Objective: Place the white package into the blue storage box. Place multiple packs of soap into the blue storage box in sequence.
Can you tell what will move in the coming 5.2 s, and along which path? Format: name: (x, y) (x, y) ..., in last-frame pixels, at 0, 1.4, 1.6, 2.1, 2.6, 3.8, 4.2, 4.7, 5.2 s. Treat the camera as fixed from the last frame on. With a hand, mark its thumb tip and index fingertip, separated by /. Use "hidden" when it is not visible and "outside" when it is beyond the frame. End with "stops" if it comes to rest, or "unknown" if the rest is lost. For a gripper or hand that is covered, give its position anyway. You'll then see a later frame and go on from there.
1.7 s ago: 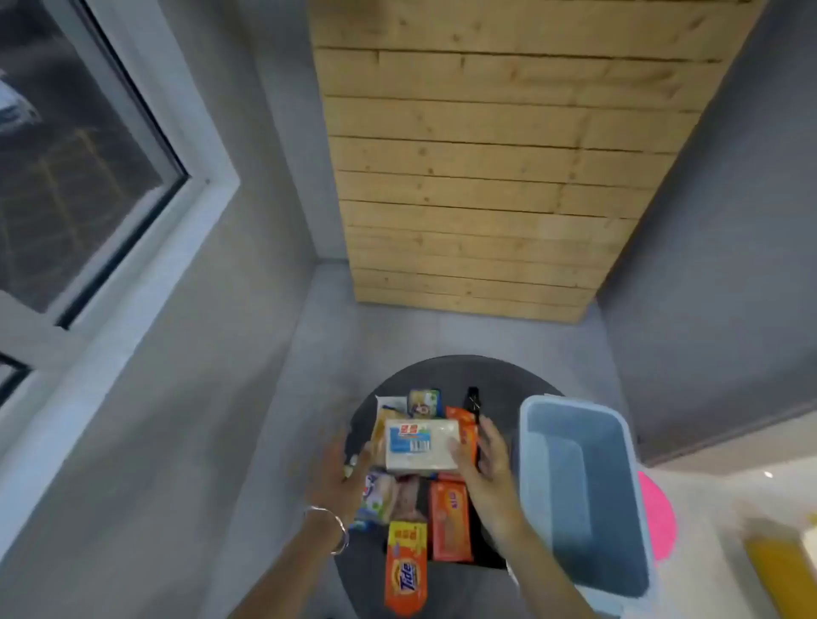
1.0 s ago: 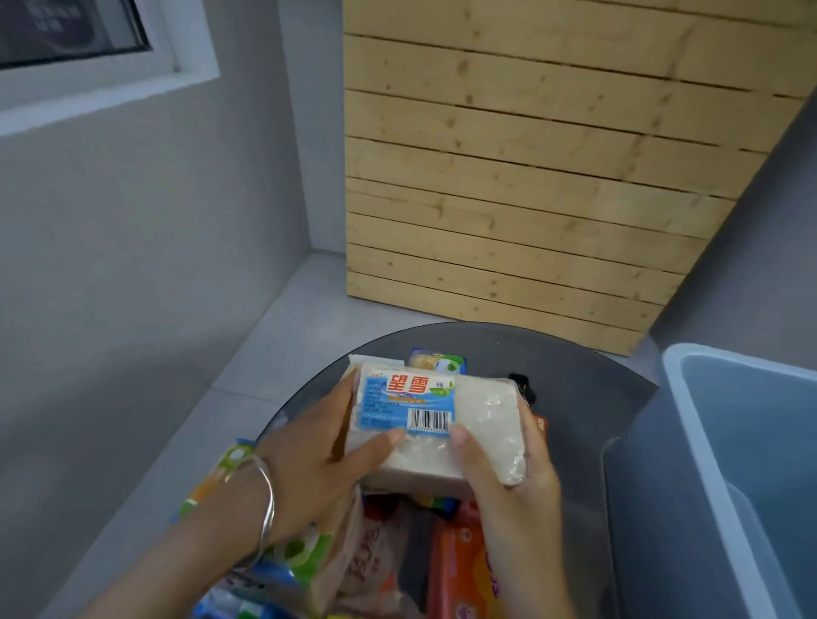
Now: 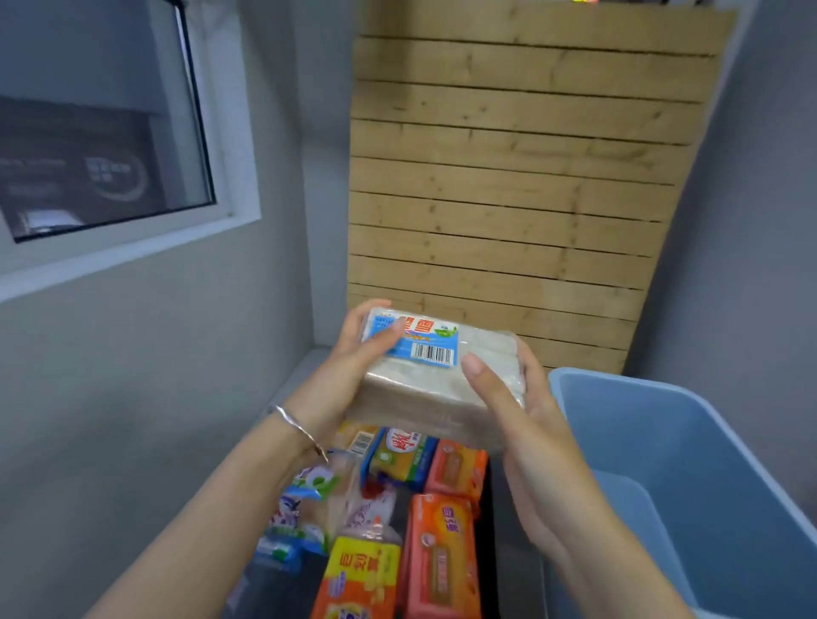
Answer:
white package with blue label: (440, 373) (620, 486) (615, 494) (621, 496) (621, 493) (645, 497) stops
thick yellow soap multipack with blue-green wrapper: (313, 500) (313, 500) (313, 500) (313, 500) (313, 500) (299, 487) (302, 454) (514, 349) (709, 422)
left hand: (407, 327)/(403, 307) (577, 411)/(582, 403) (581, 411)/(582, 403) (580, 412)/(583, 407) (580, 410)/(582, 401) (301, 485)/(290, 434) (317, 442)/(282, 414) (485, 306)/(460, 312) (687, 403)/(685, 388)
right hand: (470, 377)/(495, 319) (602, 501)/(595, 448) (593, 509)/(590, 457) (612, 499)/(641, 473) (607, 504)/(637, 475) (326, 476)/(334, 486) (323, 440)/(346, 427) (529, 320)/(516, 335) (700, 391)/(646, 403)

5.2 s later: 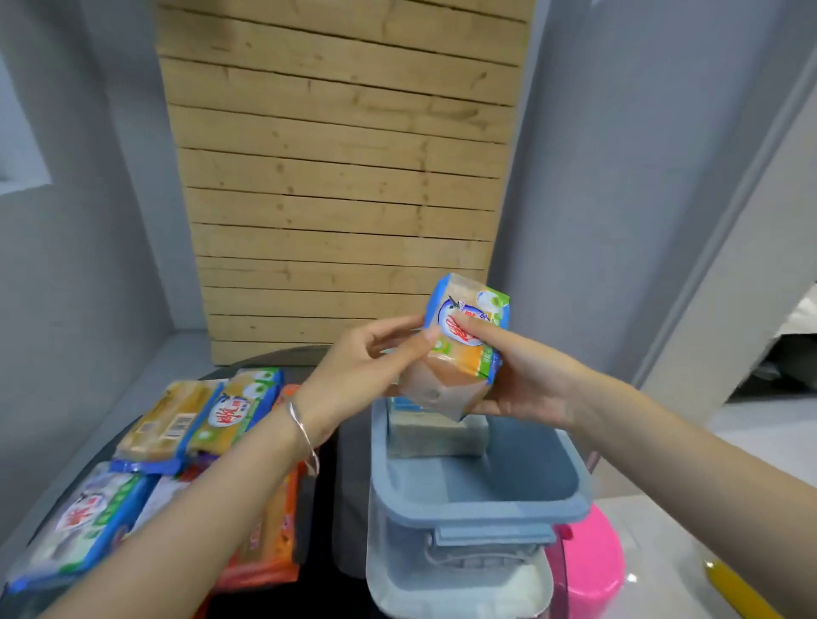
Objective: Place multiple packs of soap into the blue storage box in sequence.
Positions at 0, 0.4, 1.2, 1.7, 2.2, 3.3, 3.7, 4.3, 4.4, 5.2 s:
thick yellow soap multipack with blue-green wrapper: (456, 345) (426, 434) (416, 463) (419, 460) hidden (413, 465) stops
orange Tide soap pack: (144, 597) (144, 597) (144, 597) (144, 597) (144, 597) (74, 601) (290, 424) (485, 411) (487, 418) (474, 470)
left hand: (434, 332)/(440, 319) (393, 369)/(398, 366) (389, 371)/(398, 364) (381, 371)/(384, 365) (218, 441)/(217, 417) (73, 539)/(88, 482) (268, 378)/(273, 323) (405, 366)/(381, 325) (404, 382)/(385, 341) (392, 380)/(376, 341)
right hand: (451, 319)/(427, 338) (411, 415)/(411, 430) (398, 451)/(403, 465) (407, 441)/(414, 463) (279, 412)/(287, 399) (96, 584)/(139, 488) (279, 395)/(287, 369) (457, 388)/(456, 383) (456, 400)/(456, 397) (451, 462)/(451, 470)

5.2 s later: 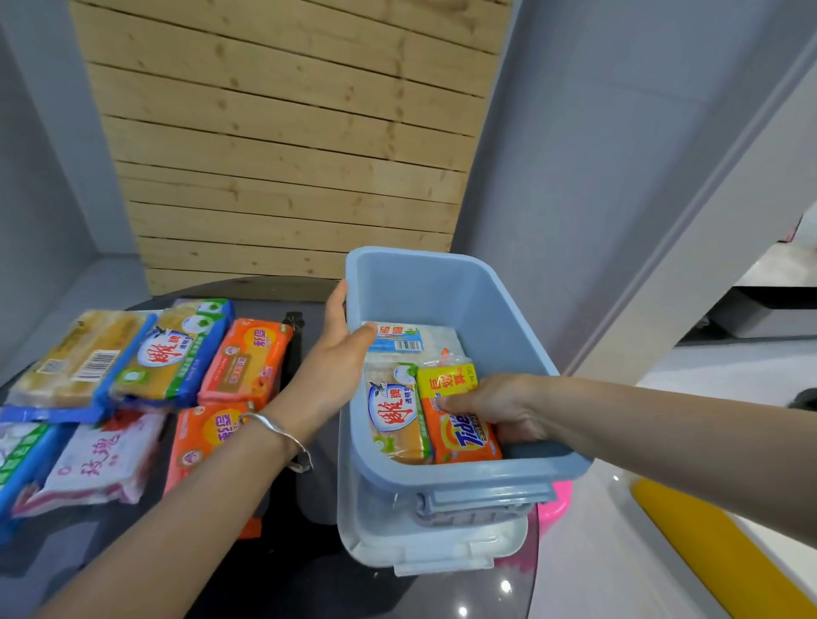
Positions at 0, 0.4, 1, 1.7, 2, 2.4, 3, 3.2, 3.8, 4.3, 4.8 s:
small orange soap bar: (211, 453) (211, 453) (211, 453) (235, 470) (223, 382) (346, 281) (398, 316) (393, 317) (390, 338) stops
left hand: (371, 317)/(351, 269) (372, 320)/(347, 272) (143, 349)/(124, 302) (179, 451)/(209, 442) (161, 361)/(183, 330) (310, 244)/(327, 234) (361, 291)/(350, 266) (360, 290)/(359, 267) (359, 292)/(355, 270) (211, 314)/(198, 276) (198, 380)/(177, 322)
right hand: (431, 406)/(429, 414) (435, 392)/(433, 400) (249, 355)/(258, 312) (191, 475)/(222, 467) (201, 372)/(236, 367) (362, 249)/(373, 252) (405, 306)/(409, 297) (400, 308)/(403, 298) (394, 331)/(404, 332) (255, 269)/(262, 275) (214, 354)/(254, 364)

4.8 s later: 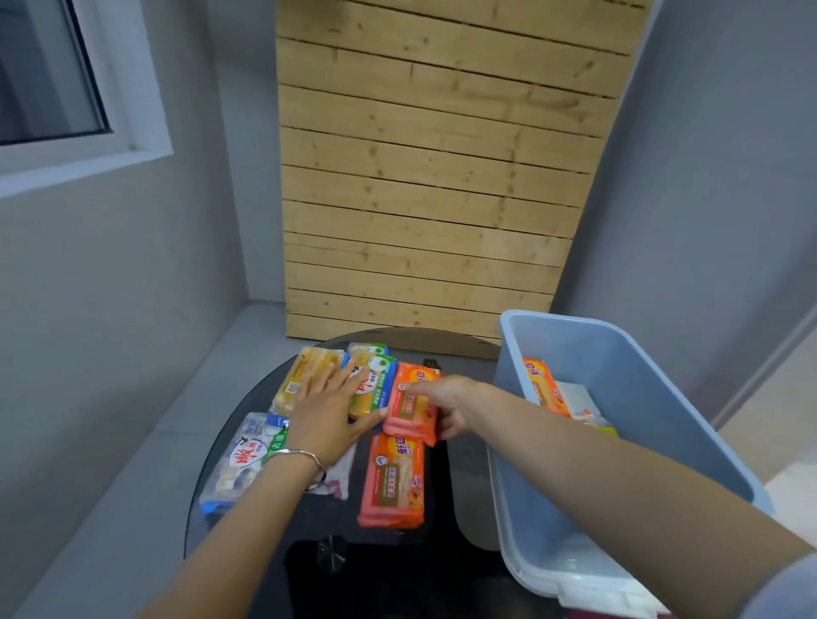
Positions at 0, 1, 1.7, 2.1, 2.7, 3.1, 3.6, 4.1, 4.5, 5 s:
small orange soap bar: (412, 401) (595, 324) (576, 374) (578, 381) (586, 402) (585, 392) stops
left hand: (389, 407)/(368, 360) (538, 340)/(520, 323) (542, 356)/(510, 325) (542, 360)/(511, 325) (540, 363)/(511, 325) (539, 364)/(508, 326) (539, 363)/(510, 324) (537, 364)/(510, 325) (531, 361)/(510, 327) (306, 422)/(269, 384)
right hand: (399, 388)/(418, 400) (600, 310)/(620, 281) (566, 365)/(572, 335) (544, 368)/(578, 345) (557, 379)/(550, 375) (572, 498)/(528, 412) (600, 500)/(544, 398) (606, 506)/(551, 415) (609, 497)/(550, 407) (416, 399)/(409, 365)

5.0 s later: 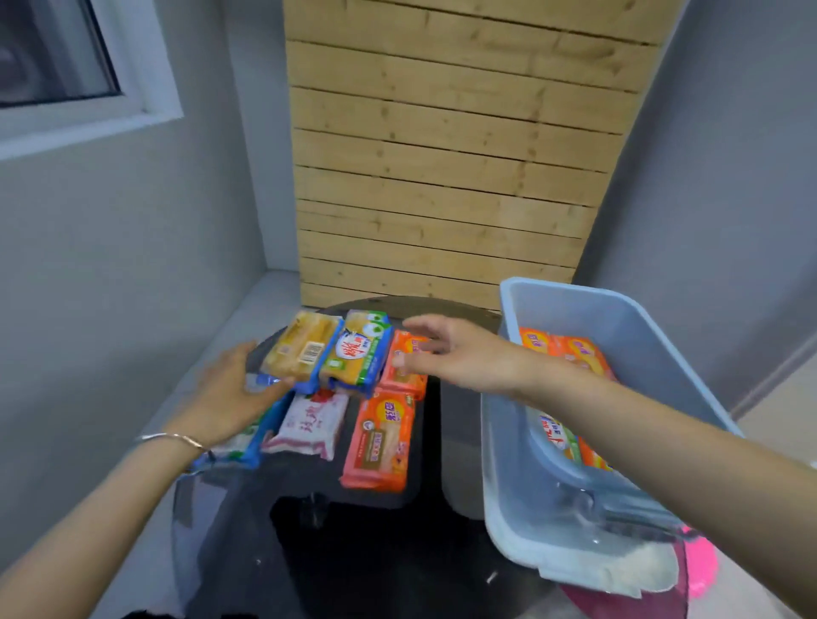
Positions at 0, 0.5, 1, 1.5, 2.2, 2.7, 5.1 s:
white soap bar in blue-green wrapper: (243, 434) (264, 426) (259, 471) (294, 422) (641, 384) (617, 466) hidden
left hand: (291, 384)/(257, 345) (288, 441)/(253, 395) (277, 463)/(245, 458) (287, 408)/(272, 367) (611, 351)/(586, 351) (623, 396)/(581, 428) unknown
right hand: (395, 364)/(394, 331) (349, 443)/(391, 430) (332, 446)/(356, 425) (290, 431)/(290, 421) (656, 394)/(610, 367) (622, 470)/(596, 472) unknown

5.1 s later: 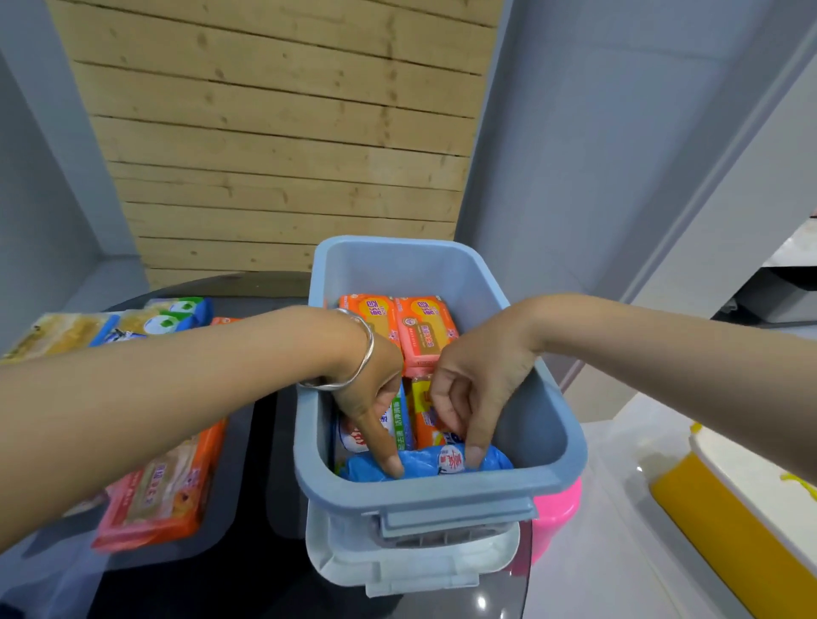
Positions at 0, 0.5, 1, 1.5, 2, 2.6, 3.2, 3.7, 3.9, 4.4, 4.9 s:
yellow soap bar with barcode wrapper: (57, 336) hidden hidden hidden (25, 361) (51, 363) (248, 253) (382, 355) (380, 382) (379, 398) (376, 408)
yellow soap bar with blue-green label: (151, 322) (151, 322) (151, 322) (151, 322) (151, 322) (134, 351) (365, 231) (468, 336) (464, 371) (456, 391) (455, 400)

